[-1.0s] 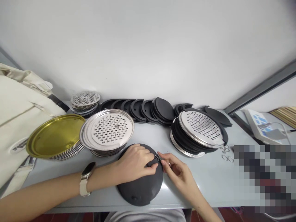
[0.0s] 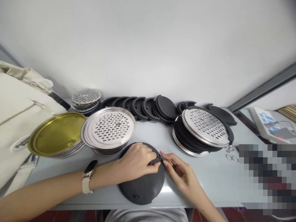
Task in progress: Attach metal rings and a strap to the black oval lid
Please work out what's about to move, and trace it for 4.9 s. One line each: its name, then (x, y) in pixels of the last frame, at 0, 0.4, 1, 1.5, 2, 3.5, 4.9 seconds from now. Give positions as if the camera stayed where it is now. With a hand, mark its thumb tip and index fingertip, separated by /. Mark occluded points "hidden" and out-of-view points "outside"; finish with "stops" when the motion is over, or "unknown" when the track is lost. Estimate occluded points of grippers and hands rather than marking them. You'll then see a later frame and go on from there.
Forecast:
right hand: (164, 163)/(159, 155) (164, 164)/(159, 154) (165, 163)/(159, 151) (165, 164)/(159, 153) (165, 164)/(159, 154) (166, 167)/(160, 156) (167, 163)/(171, 170)

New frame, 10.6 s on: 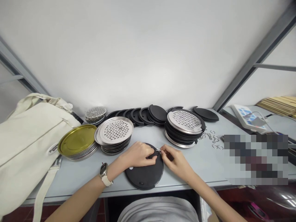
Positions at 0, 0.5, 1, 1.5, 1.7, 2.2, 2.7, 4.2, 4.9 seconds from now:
right hand: (162, 152)/(162, 157) (162, 153)/(158, 151) (162, 151)/(159, 152) (162, 152)/(159, 152) (161, 152)/(159, 150) (160, 151)/(157, 152) (160, 151)/(156, 149) (159, 152)/(156, 153) (158, 154)/(155, 153)

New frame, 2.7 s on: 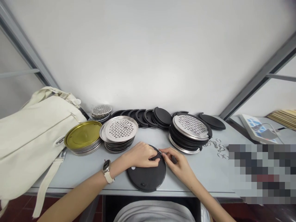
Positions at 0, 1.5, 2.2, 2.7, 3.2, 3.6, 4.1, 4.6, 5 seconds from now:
right hand: (163, 154)/(159, 152) (162, 155)/(159, 156) (162, 156)/(158, 156) (163, 156)/(161, 151) (163, 156)/(162, 157) stops

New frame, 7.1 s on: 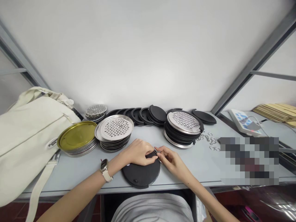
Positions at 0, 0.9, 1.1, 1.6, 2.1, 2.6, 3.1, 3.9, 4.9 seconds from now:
small metal ring: (156, 151) (157, 151) (157, 151) (158, 151) (162, 147) (161, 147) (156, 145) stops
left hand: (154, 157)/(146, 157) (156, 156)/(147, 156) (156, 156)/(148, 156) (157, 156)/(149, 157) (152, 154)/(146, 156) (150, 151)/(143, 152) (155, 153)/(146, 155) stops
right hand: (158, 154)/(155, 152) (159, 154)/(156, 152) (160, 154)/(157, 152) (161, 153)/(158, 151) (165, 149)/(163, 145) (164, 146)/(164, 148) (159, 145)/(157, 146) stops

